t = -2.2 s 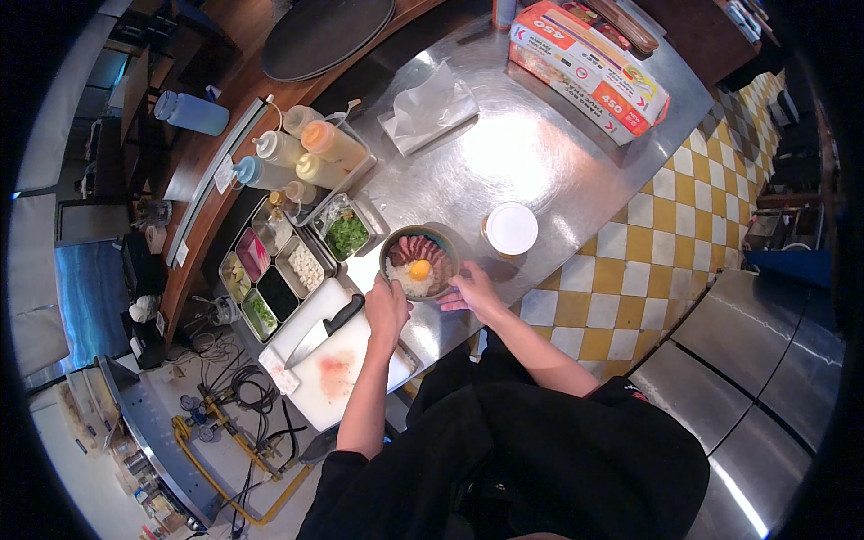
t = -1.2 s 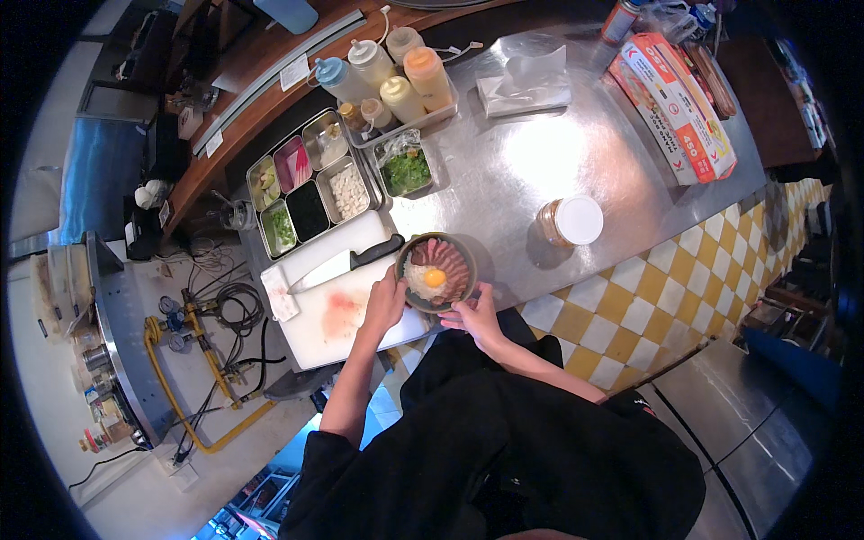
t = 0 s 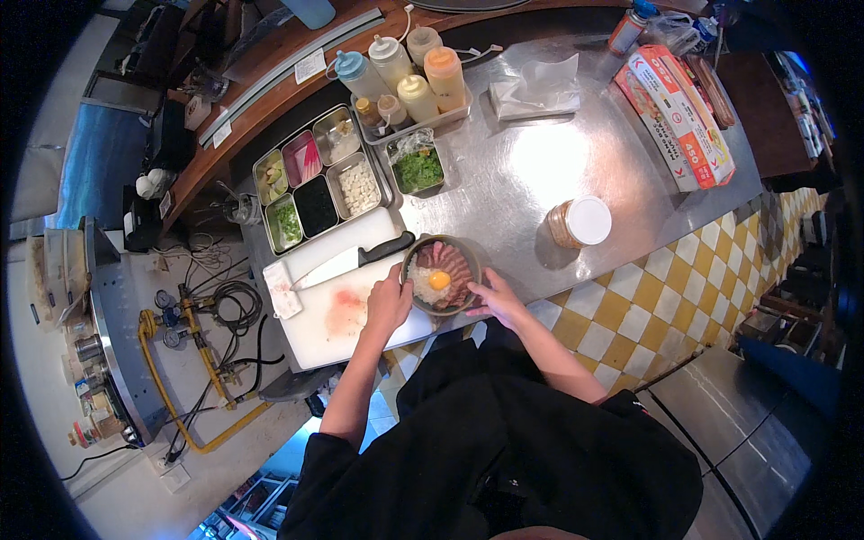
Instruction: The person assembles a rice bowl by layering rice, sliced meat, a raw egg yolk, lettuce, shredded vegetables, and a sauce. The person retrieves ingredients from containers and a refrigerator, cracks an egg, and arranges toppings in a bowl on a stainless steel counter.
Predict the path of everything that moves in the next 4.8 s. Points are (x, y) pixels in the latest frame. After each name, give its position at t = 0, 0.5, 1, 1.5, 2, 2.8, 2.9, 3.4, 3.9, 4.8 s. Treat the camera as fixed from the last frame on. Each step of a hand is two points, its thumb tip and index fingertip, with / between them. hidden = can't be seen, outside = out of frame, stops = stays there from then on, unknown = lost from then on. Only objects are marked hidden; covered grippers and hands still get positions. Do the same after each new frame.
white paper napkin: hidden hidden hidden hidden hidden (483, 19) (515, 33) (736, 385) (735, 451) (714, 467)
left hand: (410, 280)/(404, 267) (412, 285)/(403, 270) (413, 283)/(402, 271) (415, 285)/(396, 270) (502, 359)/(500, 350) outside (507, 6)/(484, 6) (761, 369)/(750, 371) (742, 448)/(722, 459) (757, 474)/(759, 482)
right hand: (470, 283)/(470, 273) (472, 280)/(469, 274) (472, 277)/(468, 282) (472, 268)/(475, 276) (581, 435)/(577, 434) (674, 346)/(679, 336) (683, 313)/(688, 301) (740, 394)/(737, 379) (726, 478)/(740, 450) (711, 467)/(714, 469)

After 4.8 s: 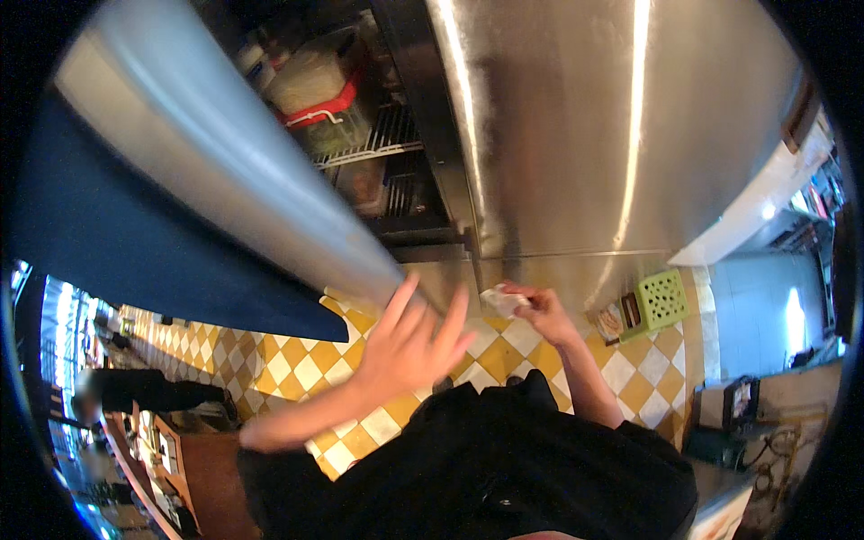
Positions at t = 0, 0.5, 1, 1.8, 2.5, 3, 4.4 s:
white paper napkin: (504, 300) (363, 280) (345, 268) (292, 194) (309, 220) (202, 492) hidden
stainless steel refrigerator door: (236, 155) (167, 345) (159, 281) (159, 281) (159, 281) (146, 322) hidden
clear lidded container with blue clips: (313, 74) (313, 74) (313, 74) (317, 82) (365, 161) (460, 327) (635, 522)
large clear tub of lettuce: (335, 128) (335, 128) (335, 128) (330, 164) (374, 219) (445, 345) (634, 504)
red plastic lid: (328, 104) (328, 104) (328, 104) (333, 133) (361, 213) (434, 347) (637, 511)
left hand: (471, 340)/(455, 303) (219, 494)/(197, 502) (310, 242)/(326, 234) (274, 161)/(288, 156) (297, 171)/(302, 160) (156, 476)/(156, 483) (652, 346)/(650, 316)
right hand: (513, 309)/(503, 294) (383, 273)/(361, 272) (355, 222)/(358, 193) (319, 133)/(323, 139) (409, 236)/(417, 233) (535, 357)/(528, 347) outside

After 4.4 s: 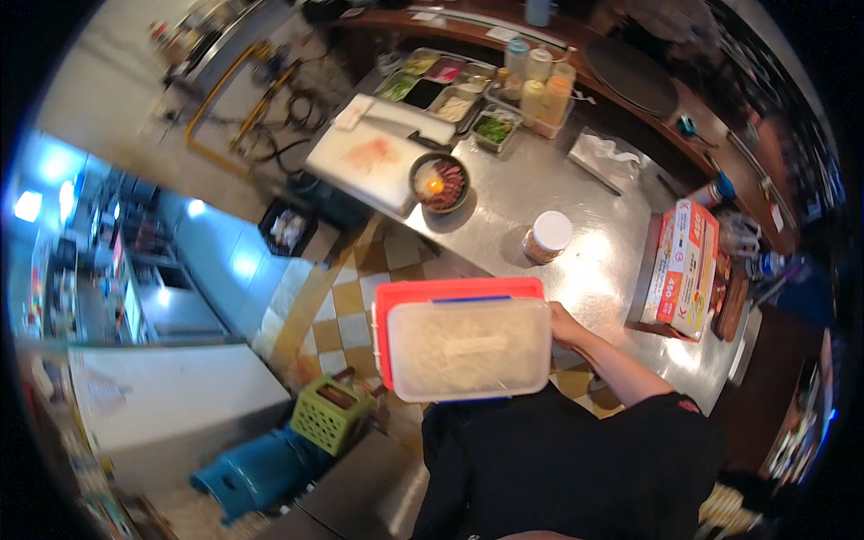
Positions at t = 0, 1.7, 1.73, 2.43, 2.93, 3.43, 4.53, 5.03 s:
white paper napkin: hidden hidden hidden hidden hidden (634, 246) (279, 245) hidden
clear lidded container with blue clips: (470, 348) (592, 241) (577, 234) (535, 229) stops
large clear tub of lettuce: (456, 331) (609, 267) stops
red plastic lid: (456, 317) (630, 265) stops
left hand: (368, 482)/(355, 489) (566, 224)/(560, 216) (551, 218)/(545, 210) (610, 207)/(612, 193) (637, 213)/(631, 213) (660, 218)/(663, 208) (283, 244)/(274, 246) (393, 246)/(396, 250)
right hand: (526, 319)/(519, 314) (606, 277)/(626, 268) (593, 271)/(612, 260) (583, 313)/(577, 317) (569, 340)/(576, 339) (662, 281)/(649, 261) (459, 277)/(466, 277) (469, 226)/(489, 226)

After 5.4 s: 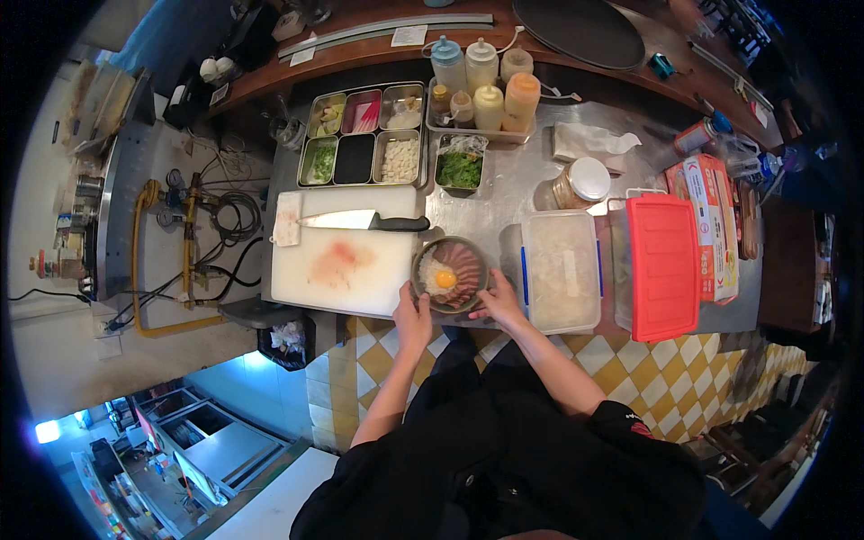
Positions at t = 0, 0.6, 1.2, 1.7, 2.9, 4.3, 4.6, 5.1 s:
left hand: (423, 295)/(410, 281) (412, 289)/(397, 275) (412, 288)/(397, 274) (410, 287)/(393, 274) (410, 283)/(389, 268) (407, 282)/(400, 266) (409, 279)/(402, 264) (401, 297)/(396, 284)
right hand: (476, 291)/(483, 267) (463, 284)/(466, 264) (461, 283)/(464, 265) (459, 284)/(467, 263) (458, 272)/(457, 259) (462, 268)/(457, 265) (463, 266)/(462, 263) (465, 293)/(487, 273)

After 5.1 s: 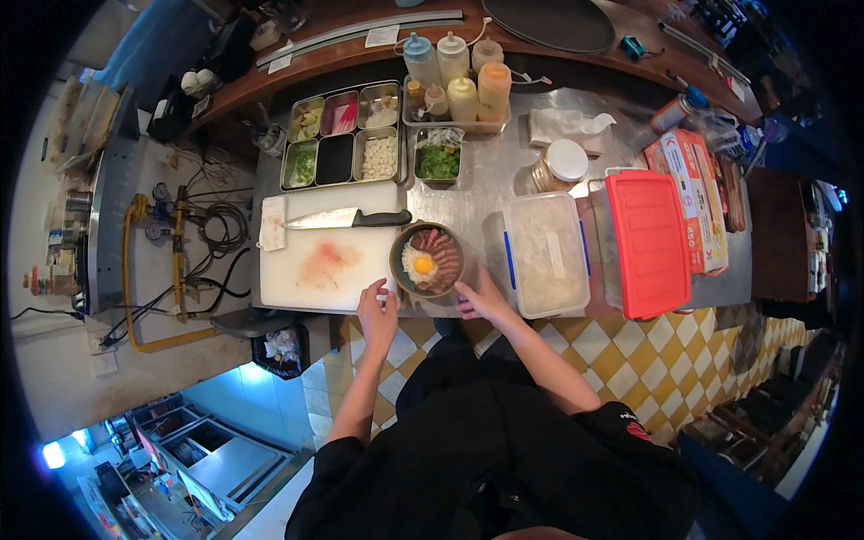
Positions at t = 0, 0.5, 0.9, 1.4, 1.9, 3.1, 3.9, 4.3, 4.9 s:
red plastic lid: (649, 244) (649, 244) (645, 247) (661, 244) (738, 231) (703, 227) stops
left hand: (391, 292)/(385, 280) (510, 319)/(513, 310) (630, 184)/(624, 164) (635, 174)/(624, 161) (684, 158)/(688, 140) (637, 237)/(639, 231) (611, 243)/(610, 234) (629, 228)/(628, 225) (623, 242)/(626, 242)
right hand: (455, 284)/(476, 264) (659, 322)/(663, 313) (659, 295)/(646, 295) (668, 304)/(661, 298) (741, 305)/(743, 286) (653, 258)/(655, 232) (631, 204)/(628, 195) (651, 218)/(657, 208) (641, 261)/(643, 256)

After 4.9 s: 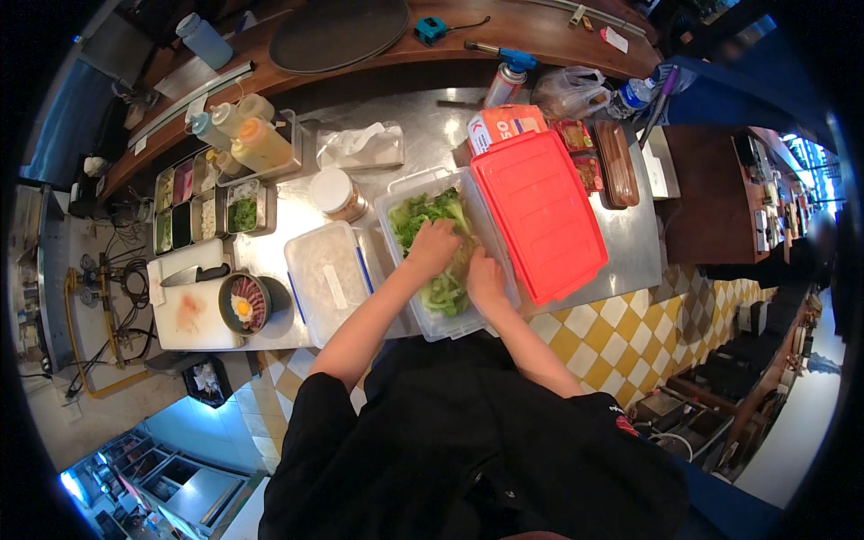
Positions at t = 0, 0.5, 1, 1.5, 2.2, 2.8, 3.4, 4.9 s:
green lettuce leaf: hidden hidden hidden (448, 256) (472, 269) (485, 284) (502, 295) (494, 246)
left hand: (448, 250)/(453, 248) (447, 244)/(448, 239) (439, 255)/(444, 239) (440, 268)/(442, 275) (459, 290)/(460, 285) (471, 298)/(472, 303) (453, 288)/(453, 285) (443, 267)/(441, 262)
right hand: (476, 266)/(480, 259) (479, 277)/(480, 267) (467, 260)/(471, 252) (460, 262)/(464, 242) (465, 283)/(467, 271) (476, 293)/(480, 288) (495, 307)/(499, 293) (461, 265)/(460, 244)

